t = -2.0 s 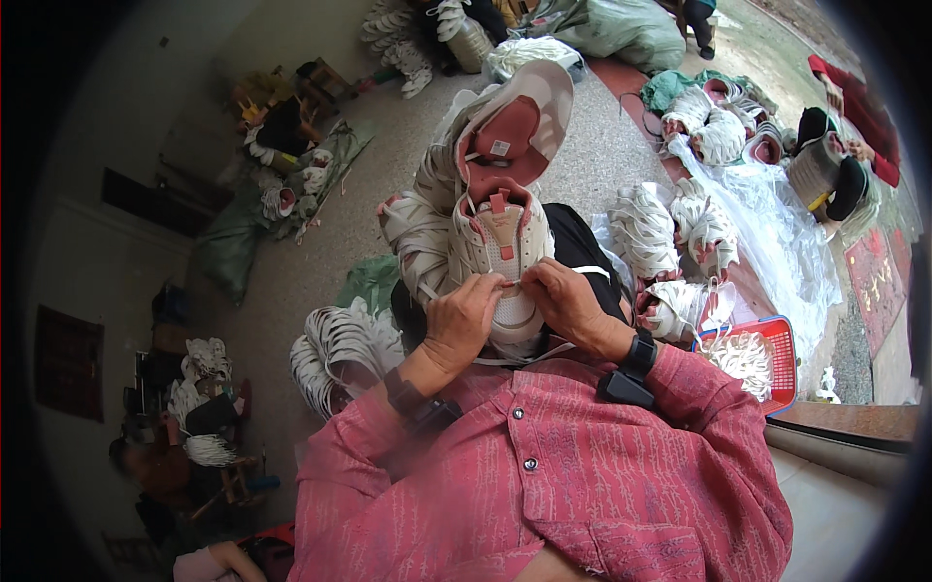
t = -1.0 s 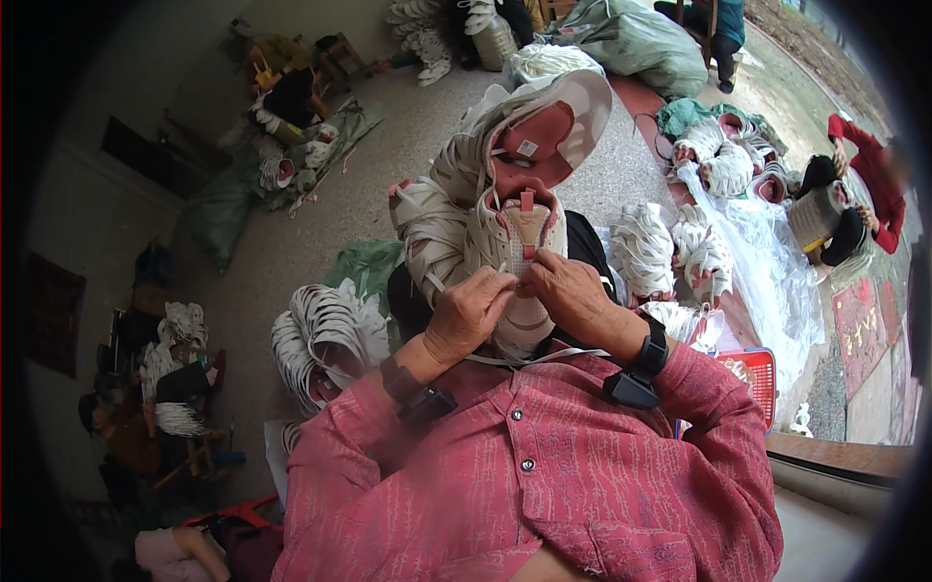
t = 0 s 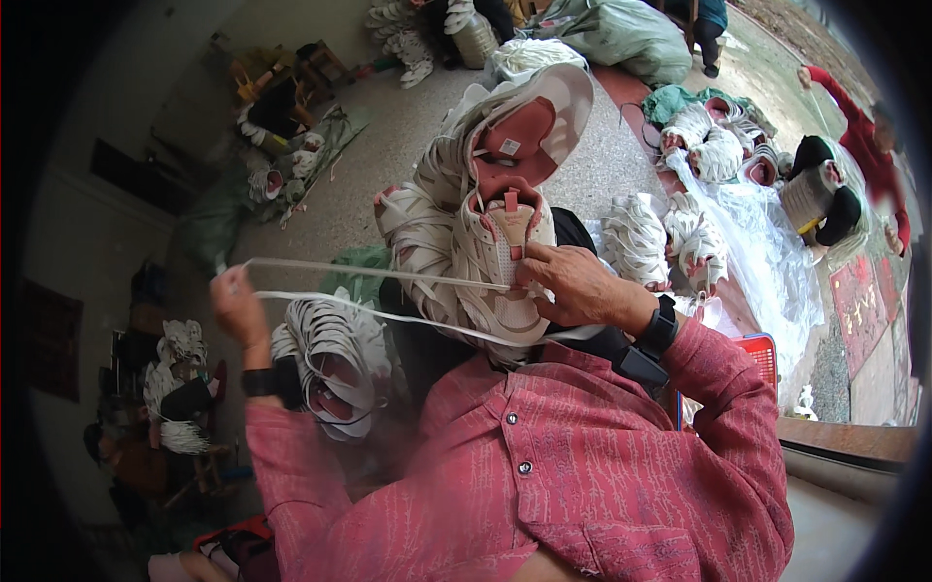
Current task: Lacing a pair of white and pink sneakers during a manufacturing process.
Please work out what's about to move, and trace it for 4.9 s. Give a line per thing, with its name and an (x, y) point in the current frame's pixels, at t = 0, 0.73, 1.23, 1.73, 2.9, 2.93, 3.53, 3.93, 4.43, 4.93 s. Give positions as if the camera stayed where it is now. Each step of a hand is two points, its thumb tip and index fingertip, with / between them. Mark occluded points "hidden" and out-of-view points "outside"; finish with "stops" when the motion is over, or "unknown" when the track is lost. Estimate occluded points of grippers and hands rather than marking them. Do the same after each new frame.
white shoelace: (422, 278) (521, 285) (522, 285) (516, 286) (530, 282) (530, 282) (528, 283) (534, 281) stops
left hand: (243, 274)/(242, 275) (288, 321)/(293, 306) (262, 347)/(266, 353) (217, 370)/(221, 369) (523, 262)/(520, 259) (523, 262)/(520, 259) (516, 267)/(519, 256) (530, 264)/(526, 261) (529, 261)/(525, 265) (535, 267)/(532, 271)
right hand: (544, 303)/(525, 284) (768, 264)/(767, 256) (823, 310)/(814, 297) (766, 292)/(763, 283) (546, 297)/(544, 290) (546, 297)/(544, 291) (544, 293)/(544, 291) (544, 299)/(546, 293) (548, 298)/(552, 297) (541, 292)/(544, 295)

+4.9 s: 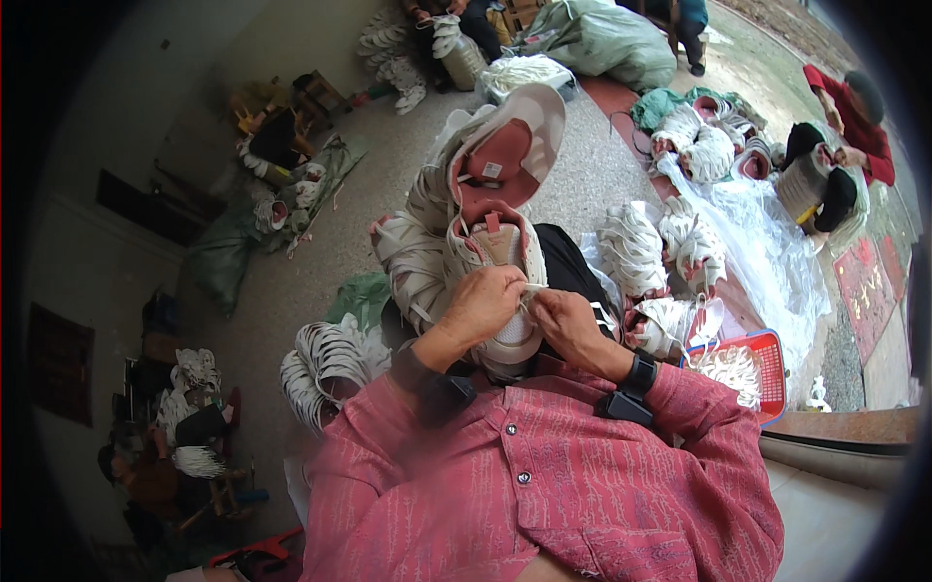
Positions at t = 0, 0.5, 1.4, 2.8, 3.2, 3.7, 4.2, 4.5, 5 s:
white shoelace: (526, 295) (532, 284) (519, 293) (509, 294) (468, 279) (496, 298) (521, 296) (526, 295) (501, 311)
left hand: (522, 284)/(521, 288) (536, 280)/(526, 282) (514, 288)/(513, 290) (494, 228)/(497, 224) (345, 229)/(357, 224) (485, 311)/(488, 306) (499, 306)/(506, 288) (466, 301)/(477, 306) (492, 308)/(484, 313)
right hand: (531, 308)/(534, 310) (536, 299)/(537, 309) (529, 308)/(522, 275) (552, 292)/(544, 285) (531, 292)/(529, 284) (515, 293)/(516, 284) (538, 221)/(521, 216) (674, 165)/(659, 154) (519, 293)/(516, 286)

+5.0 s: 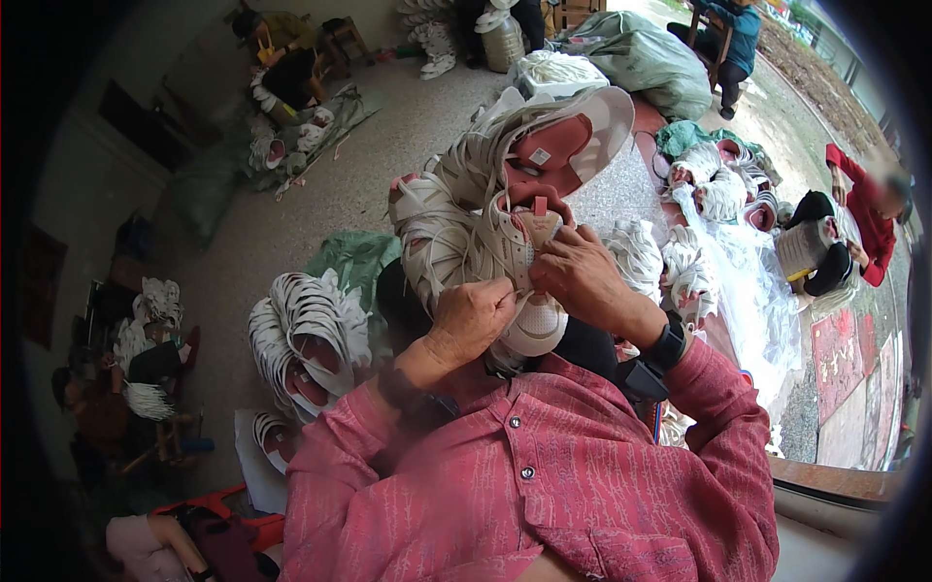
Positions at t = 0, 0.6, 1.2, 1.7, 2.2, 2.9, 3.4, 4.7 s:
white shoelace: (521, 301) (524, 297) (521, 294) (514, 310) (555, 300) (545, 300) (550, 311) (551, 273)
left hand: (513, 296)/(503, 300) (517, 290)/(528, 250) (510, 290)/(504, 278) (514, 300)/(500, 284) (545, 276)/(536, 266) (441, 186)/(475, 235) (534, 162)/(558, 161) (531, 192)/(531, 165)
right hand: (543, 286)/(543, 279) (538, 286)/(536, 278) (536, 285)/(524, 276) (535, 284)/(531, 278) (588, 255)/(590, 264) (743, 211)/(730, 224) (635, 161)/(625, 143) (595, 146)/(568, 156)

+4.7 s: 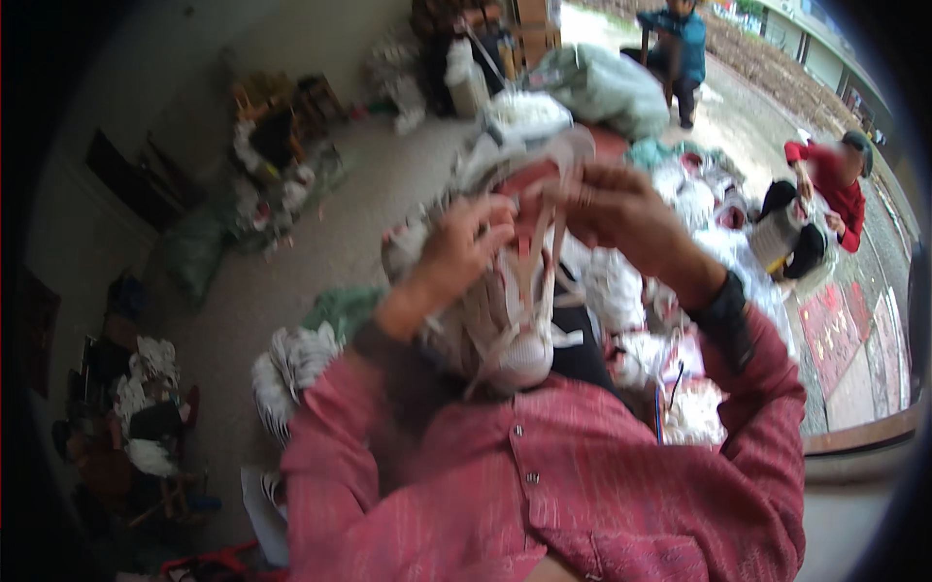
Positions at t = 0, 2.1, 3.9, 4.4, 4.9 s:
white shoelace: (536, 298) hidden hidden hidden (570, 157)
left hand: (512, 233)/(509, 210) (514, 366)/(511, 355) (532, 376)/(557, 367) (517, 365)/(530, 328) (543, 340)/(536, 298)

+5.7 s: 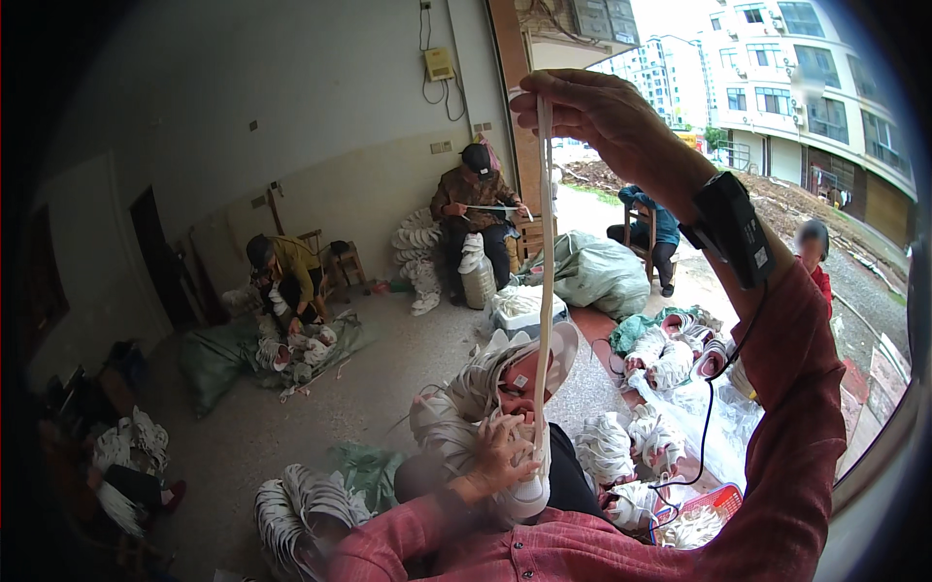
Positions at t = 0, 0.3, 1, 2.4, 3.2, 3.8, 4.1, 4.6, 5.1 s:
white shoelace: (546, 298) (570, 290) (545, 456) (524, 470) (536, 472) (532, 467) (538, 465) (535, 477) (532, 447)
left hand: (535, 464)/(527, 447) (534, 476)/(529, 457) (517, 454)/(518, 454) (510, 477)/(506, 460) (516, 477)/(519, 455) (541, 477)/(532, 430) (527, 499)/(532, 476) (537, 521)/(547, 513) (538, 521)/(546, 516)
right hand: (541, 79)/(520, 88) (573, 84)/(554, 86) (559, 430)/(548, 424) (537, 477)/(532, 472) (551, 474)/(551, 465) (536, 466)/(540, 477) (534, 453)/(541, 468) (534, 466)/(548, 465) (511, 402)/(517, 414)

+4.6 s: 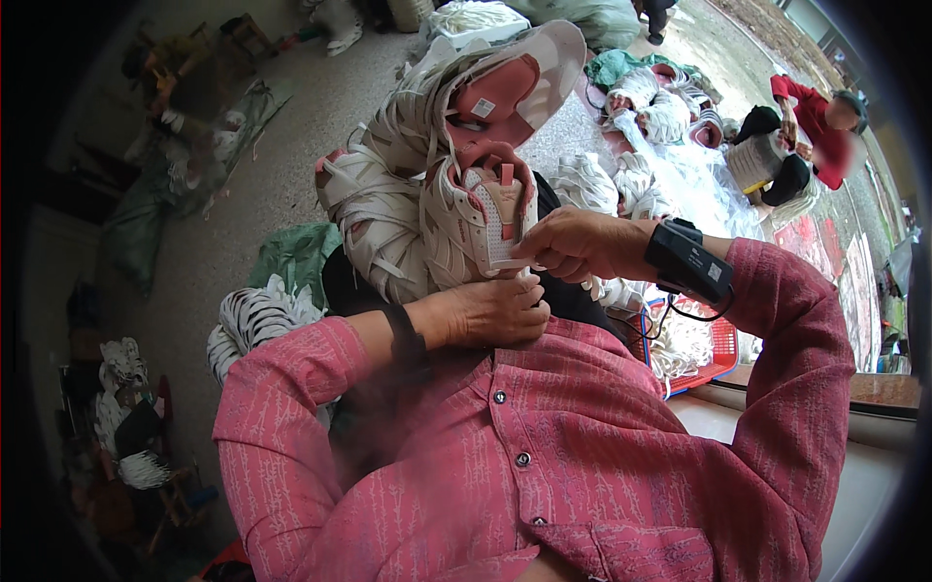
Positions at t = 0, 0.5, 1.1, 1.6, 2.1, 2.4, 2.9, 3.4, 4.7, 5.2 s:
white shoelace: (517, 265) (521, 236) (547, 262) (562, 247) (558, 248) (547, 253) (548, 258) (556, 259) (543, 179) hidden
left hand: (522, 329)/(535, 316) (524, 329)/(534, 321) (488, 120)/(493, 94) (539, 129)/(546, 100) (533, 112)/(531, 111) (514, 96)/(509, 100) (523, 107)/(530, 93) (539, 97)/(544, 82) (492, 204)/(506, 170) (501, 288)/(513, 211)
right hand: (517, 252)/(542, 255) (475, 150)/(488, 171) (538, 107)/(502, 148) (540, 152)/(510, 149) (555, 143)/(510, 114) (550, 134)/(518, 140) (556, 122)/(519, 145) (562, 126)/(531, 135) unknown

